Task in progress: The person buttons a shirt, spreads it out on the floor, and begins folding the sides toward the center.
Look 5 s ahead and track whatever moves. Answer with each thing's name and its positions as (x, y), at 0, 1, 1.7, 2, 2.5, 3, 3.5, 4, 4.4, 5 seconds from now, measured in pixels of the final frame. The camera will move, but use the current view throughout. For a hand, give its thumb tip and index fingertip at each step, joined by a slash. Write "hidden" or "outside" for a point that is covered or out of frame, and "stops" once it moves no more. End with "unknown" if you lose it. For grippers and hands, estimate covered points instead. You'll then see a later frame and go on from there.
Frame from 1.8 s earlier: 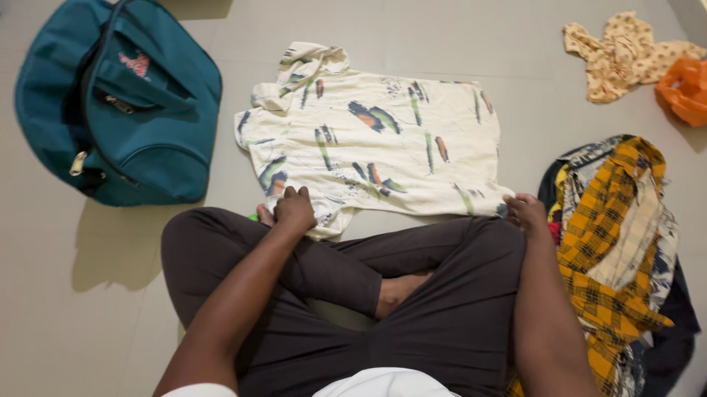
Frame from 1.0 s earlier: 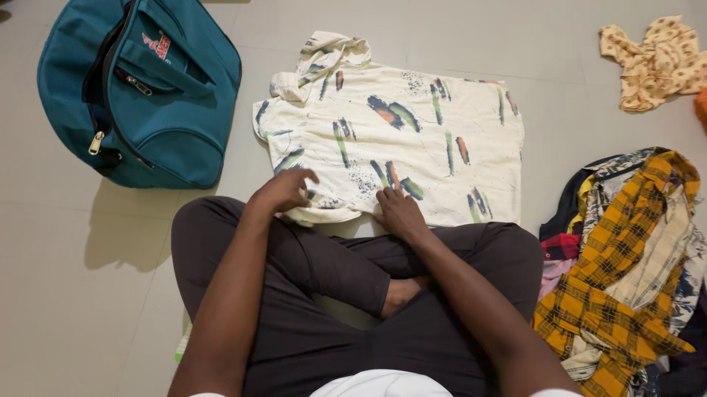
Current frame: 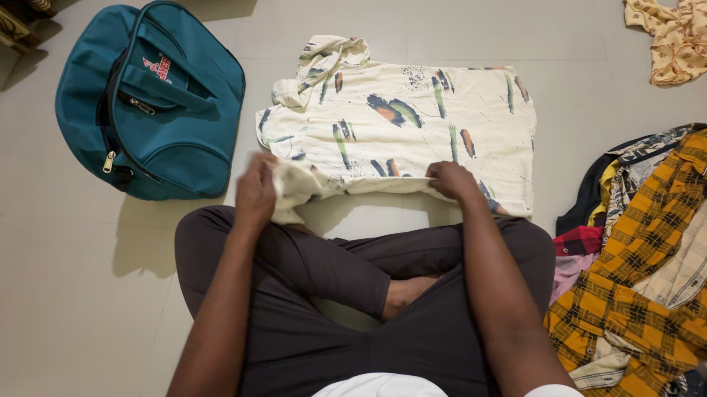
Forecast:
left hand: (272, 178)/(276, 170) (302, 183)/(309, 177) (293, 196)/(293, 185) (293, 197)/(299, 190) (285, 189)/(285, 181) (295, 145)/(292, 145) (292, 156)/(287, 152) (285, 174)/(281, 162) (285, 173)/(284, 158) (293, 138)/(290, 148)
right hand: (432, 186)/(431, 181) (446, 211)/(442, 202) (505, 212)/(507, 204) (519, 215)/(521, 213) (537, 214)/(536, 214) (520, 153)/(523, 153) (528, 151)/(530, 154) (525, 174)/(531, 167) (532, 172)/(537, 166) (533, 163)/(544, 162)

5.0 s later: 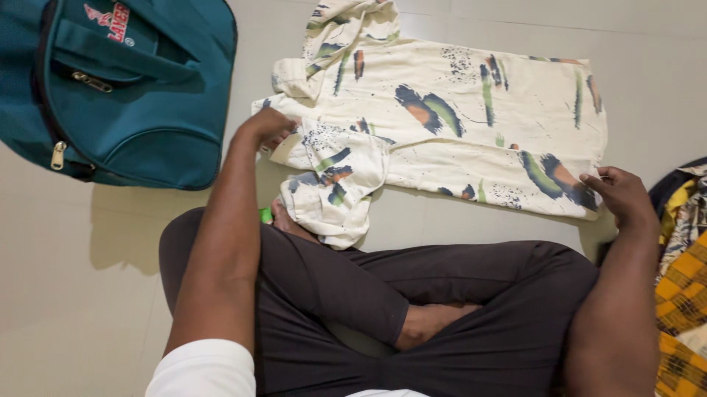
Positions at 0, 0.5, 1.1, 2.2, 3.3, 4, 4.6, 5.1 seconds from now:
cream shirt with brushstroke print: (425, 125) (427, 121) (419, 128) (417, 131) (408, 133) (418, 126) (406, 129) (409, 127)
left hand: (296, 121)/(291, 132) (293, 160)/(286, 150) (293, 142)/(298, 140) (304, 144)/(310, 147) (287, 161)/(275, 160) (273, 169)/(283, 162) (289, 156)/(277, 160) (286, 175)/(275, 153)
right hand: (582, 179)/(593, 177) (581, 182)/(585, 178) (578, 160)/(581, 159) (382, 55)/(391, 41) (555, 181)/(568, 175) (567, 201)/(583, 200) (548, 159)/(560, 153) (567, 168)/(573, 169)

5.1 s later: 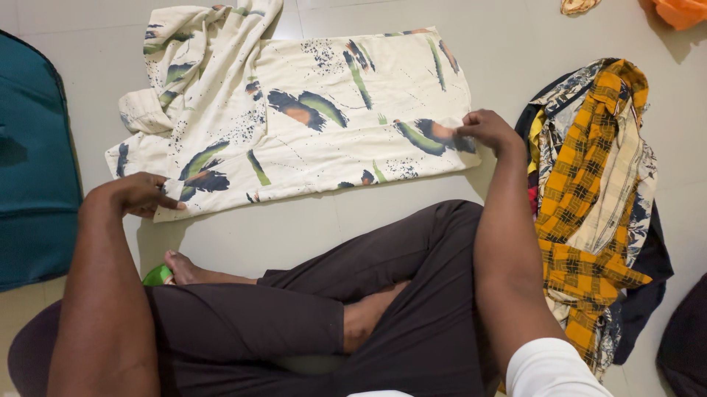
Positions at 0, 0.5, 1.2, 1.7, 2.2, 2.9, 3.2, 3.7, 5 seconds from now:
left hand: (184, 207)/(165, 185) (186, 182)/(169, 179) (189, 202)/(165, 187) (185, 209)/(167, 189) (185, 187)/(174, 180) (182, 172)/(178, 176) (179, 140)/(159, 128) (298, 166)/(283, 129) (250, 171)/(223, 141)
right hand: (461, 133)/(466, 132) (447, 129)/(455, 114) (453, 142)/(460, 136) (457, 140)/(462, 135) (454, 125)/(456, 117) (464, 134)/(467, 125) (423, 122)/(429, 108) (401, 143)/(407, 114) (406, 150)/(406, 121)

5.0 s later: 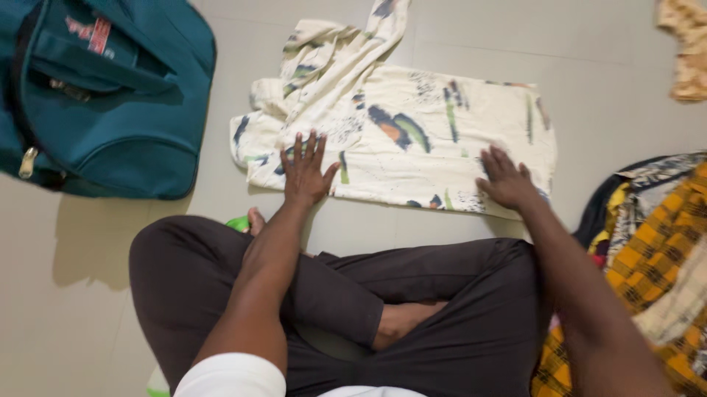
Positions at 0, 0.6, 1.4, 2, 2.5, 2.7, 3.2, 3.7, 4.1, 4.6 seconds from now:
cream shirt with brushstroke print: (395, 141) (385, 149) (390, 158) (380, 157) (391, 157) (404, 154) (390, 149) (397, 141) (391, 139) (389, 142)
left hand: (336, 163)/(321, 134) (333, 189)/(324, 157) (328, 173)/(316, 162) (353, 61)/(336, 47) (367, 77)/(367, 67) (363, 160)/(373, 149) (355, 163)/(357, 158) (349, 155)/(352, 139) (318, 134)/(317, 131) (298, 139)/(297, 136)
right hand: (478, 179)/(484, 152) (440, 224)/(455, 184) (407, 179)/(419, 170) (399, 176)/(412, 171) (407, 159)/(411, 153) (394, 165)/(393, 139) (412, 168)/(414, 156) (485, 146)/(492, 129) (530, 131)/(540, 122) (506, 164)/(503, 156)

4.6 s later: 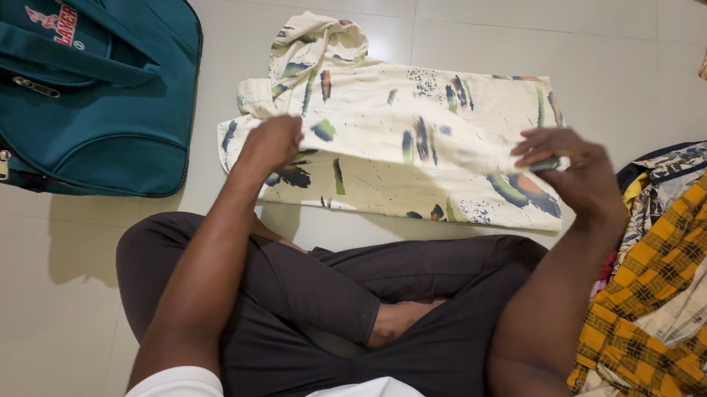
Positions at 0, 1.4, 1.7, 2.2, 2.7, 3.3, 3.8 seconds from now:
left hand: (294, 137)/(293, 133) (329, 116)/(316, 106) (308, 177)/(321, 165) (308, 184)/(313, 180) (319, 186)/(309, 168) (332, 129)/(322, 126) (329, 126)/(316, 127)
right hand: (522, 168)/(518, 160) (516, 183)/(520, 172) (517, 184)/(524, 169) (523, 185)/(529, 164) (517, 186)/(524, 170) stops

